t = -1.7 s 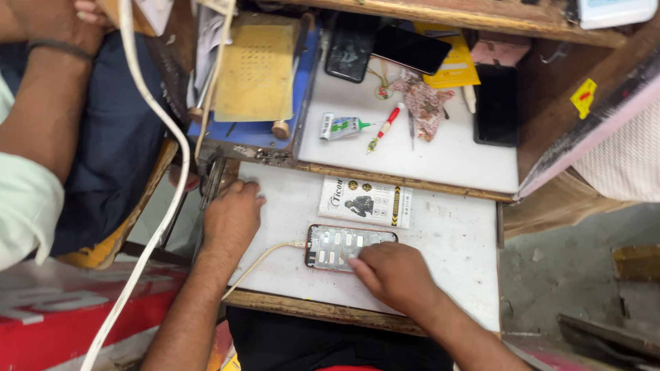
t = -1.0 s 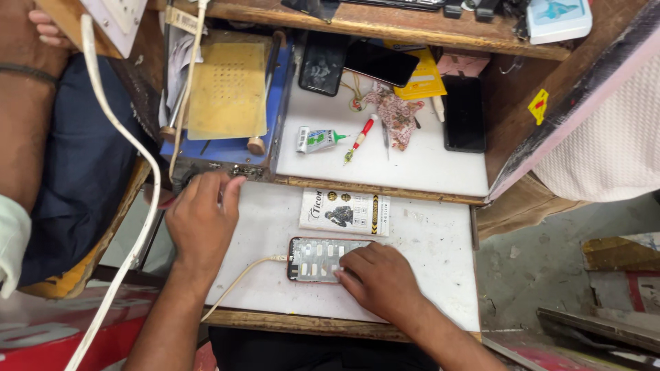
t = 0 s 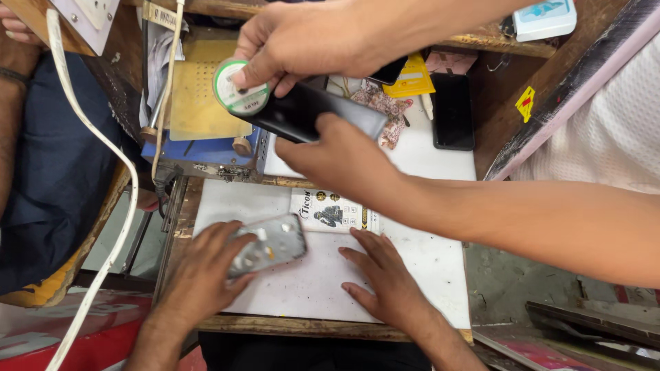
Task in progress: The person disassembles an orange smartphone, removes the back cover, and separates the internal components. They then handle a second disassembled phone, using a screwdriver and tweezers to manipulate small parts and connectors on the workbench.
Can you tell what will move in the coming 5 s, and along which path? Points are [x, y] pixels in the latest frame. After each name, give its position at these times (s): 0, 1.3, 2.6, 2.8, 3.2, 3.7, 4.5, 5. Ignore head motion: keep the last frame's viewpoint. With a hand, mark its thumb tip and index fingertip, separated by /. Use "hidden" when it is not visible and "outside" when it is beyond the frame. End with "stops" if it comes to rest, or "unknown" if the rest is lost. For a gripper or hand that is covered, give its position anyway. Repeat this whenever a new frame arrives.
orange smartphone with open back: [265, 244] [233, 238] [247, 229] [246, 227] [246, 228] [245, 230] [247, 244] [247, 244]
phone body with orange flex cables: hidden outside outside outside outside [387, 38] [380, 243] [363, 282]
left hand: [254, 279]/[254, 236] [239, 267]/[222, 231] [234, 283]/[222, 259] [233, 283]/[220, 257] [233, 284]/[219, 257] [232, 285]/[216, 258] [346, 311]/[332, 259] [351, 315]/[346, 272]
right hand: [347, 289]/[344, 252] [230, 69]/[182, 99] [242, 113]/[207, 109] [238, 109]/[205, 101] [194, 36]/[187, 70] [242, 95]/[239, 89] [393, 249]/[380, 245] [373, 299]/[358, 285]

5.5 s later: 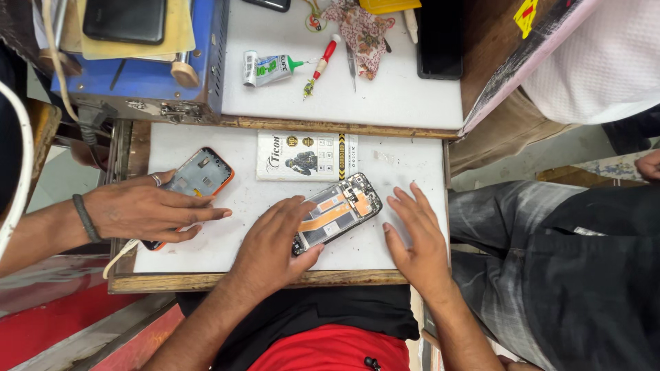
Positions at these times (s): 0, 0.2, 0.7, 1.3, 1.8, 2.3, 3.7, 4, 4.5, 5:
phone body with orange flex cables: [332, 214] [330, 208] [303, 170] [293, 171] stops
black phone midframe: hidden [350, 221] [333, 215] [330, 216] [332, 216] [333, 216] [343, 217] [337, 179] [338, 176] [344, 172]
gray phone back cover: hidden [347, 226] [332, 218] [327, 220] [329, 218] [330, 217] stops
left hand: [318, 249]/[309, 202] [312, 241]/[299, 193] [292, 209]/[282, 165] [321, 259]/[313, 217] [317, 260]/[312, 228] [306, 261]/[304, 239] [291, 242]/[293, 250] [269, 220]/[265, 196] [312, 226]/[322, 207] [310, 225]/[321, 209]
right hand: [386, 226]/[389, 198] [386, 224]/[394, 194] [361, 232]/[356, 212] [356, 240]/[352, 230] [350, 245]/[351, 229] [351, 245]/[351, 228] [382, 200]/[365, 175] [379, 186]/[365, 183] stops

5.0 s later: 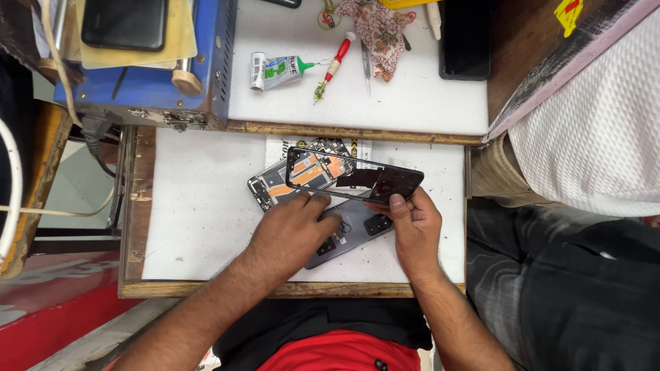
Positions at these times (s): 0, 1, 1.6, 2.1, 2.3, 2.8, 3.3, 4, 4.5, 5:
black phone midframe: [355, 177] [357, 177] [355, 177] [337, 189] [333, 198] [333, 200] [331, 201] [333, 204] [338, 210] [340, 208]
left hand: [318, 231]/[330, 216] [324, 230]/[333, 216] [332, 224]/[335, 214] [343, 224]/[343, 217] [346, 228]/[343, 222] [341, 232]/[340, 226] [338, 227]/[340, 217] [328, 222]/[328, 214] [334, 222]/[333, 217] [335, 234]/[335, 217]
right hand: [395, 195]/[382, 188] [397, 196]/[385, 189] [395, 198]/[397, 184] [361, 220]/[363, 205] [360, 221]/[360, 207] [358, 221]/[359, 207] [358, 223]/[359, 212] [364, 221]/[366, 207] [367, 220]/[371, 212] [372, 219]/[377, 207]

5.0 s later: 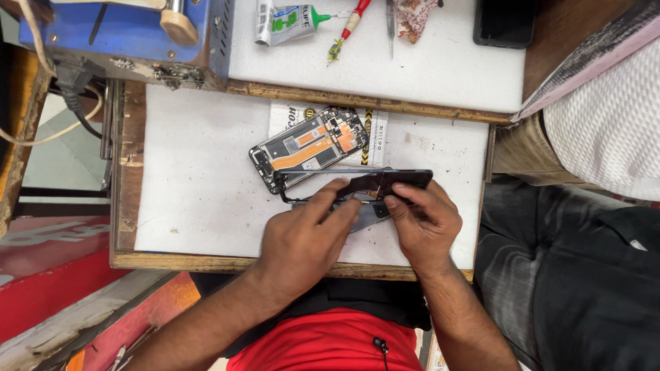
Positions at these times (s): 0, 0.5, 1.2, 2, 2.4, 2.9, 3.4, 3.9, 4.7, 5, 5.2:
phone body with orange flex cables: [308, 148] [308, 148] [308, 148] [308, 148] [308, 148] [308, 148] [308, 148] [321, 145] [325, 130] stops
black phone midframe: [355, 184] [358, 173] [362, 181] [398, 187] [389, 194] [215, 164] [192, 166] stops
gray phone back cover: [359, 214] [359, 214] [359, 214] [359, 214] [359, 214] [359, 214] [359, 214] [347, 209] [361, 180] [369, 179] [366, 181]
left hand: [351, 215]/[352, 197] [353, 206]/[358, 193] [281, 191]/[273, 163] [343, 236]/[343, 219] [333, 235]/[336, 218] [162, 216]/[190, 215] [156, 195]/[151, 184] [297, 193]/[294, 146] [295, 171]/[310, 122] [286, 158]/[322, 106] [289, 163]/[322, 103]
right hand: [388, 200]/[396, 187] [399, 195]/[404, 177] [406, 192]/[444, 148] [402, 192]/[459, 137] [398, 190]/[449, 140] [423, 179]/[441, 147] [424, 187]/[425, 168] [375, 235]/[376, 187] [418, 211]/[419, 184] [429, 208]/[429, 185] [397, 219]/[405, 164]

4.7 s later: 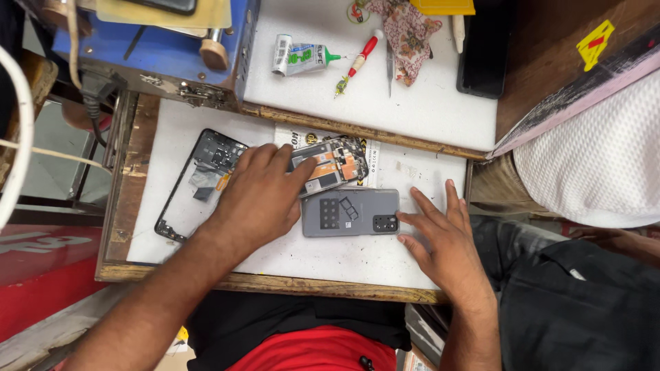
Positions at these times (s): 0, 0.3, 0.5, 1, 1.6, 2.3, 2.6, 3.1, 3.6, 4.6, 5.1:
phone body with orange flex cables: [320, 167] [321, 163] [323, 164] [323, 178] [333, 211] [328, 204] [325, 207] [327, 206] [325, 204] stops
gray phone back cover: [351, 212] [357, 212] [355, 213] [391, 210] [400, 211] stops
red screwdriver: [358, 63] [358, 63] [358, 63] [358, 63] [358, 63] [358, 63] [359, 72] [302, 192] [291, 241] hidden hidden
white Ticon packet: [327, 155] [333, 163] [334, 164] [336, 179] [335, 199] [341, 204] stops
left hand: [294, 202]/[309, 159] [285, 190]/[319, 146] [288, 195]/[320, 144] [295, 216]/[321, 162] [311, 272]/[312, 237] [314, 248]/[310, 221] [350, 125]/[341, 112] [318, 199]/[303, 170] [299, 249]/[282, 232] [320, 272]/[326, 262] [318, 261]/[329, 242]
right hand: [401, 242]/[401, 217] [411, 239]/[411, 219] [383, 248]/[390, 198] [421, 233]/[413, 183] [341, 272]/[340, 238] [332, 262]/[328, 245] [333, 262]/[328, 245] [331, 264]/[330, 245] [329, 263]/[328, 245] stops

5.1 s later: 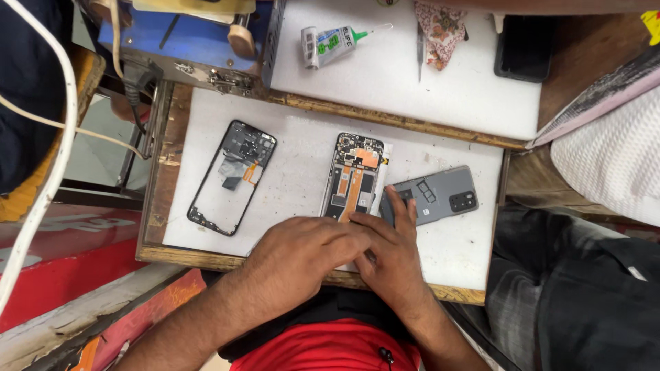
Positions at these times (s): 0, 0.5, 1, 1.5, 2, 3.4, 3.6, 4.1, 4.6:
red screwdriver: hidden hidden hidden hidden [327, 233] [324, 220] [321, 207] [323, 213] [324, 214]
left hand: [341, 248]/[353, 229] [347, 249]/[355, 233] [343, 240]/[347, 218] [347, 243]/[349, 222] [342, 242]/[330, 215] [351, 246]/[353, 198] [324, 223]/[327, 186] [337, 216]/[326, 191] [338, 217]/[328, 193]
right hand: [352, 246]/[350, 228] [351, 246]/[351, 228] [351, 244]/[348, 228] [350, 245]/[349, 228] [345, 247]/[345, 232] [415, 214]/[419, 208] [422, 216]/[418, 204] [346, 241]/[354, 207] [348, 244]/[359, 214]

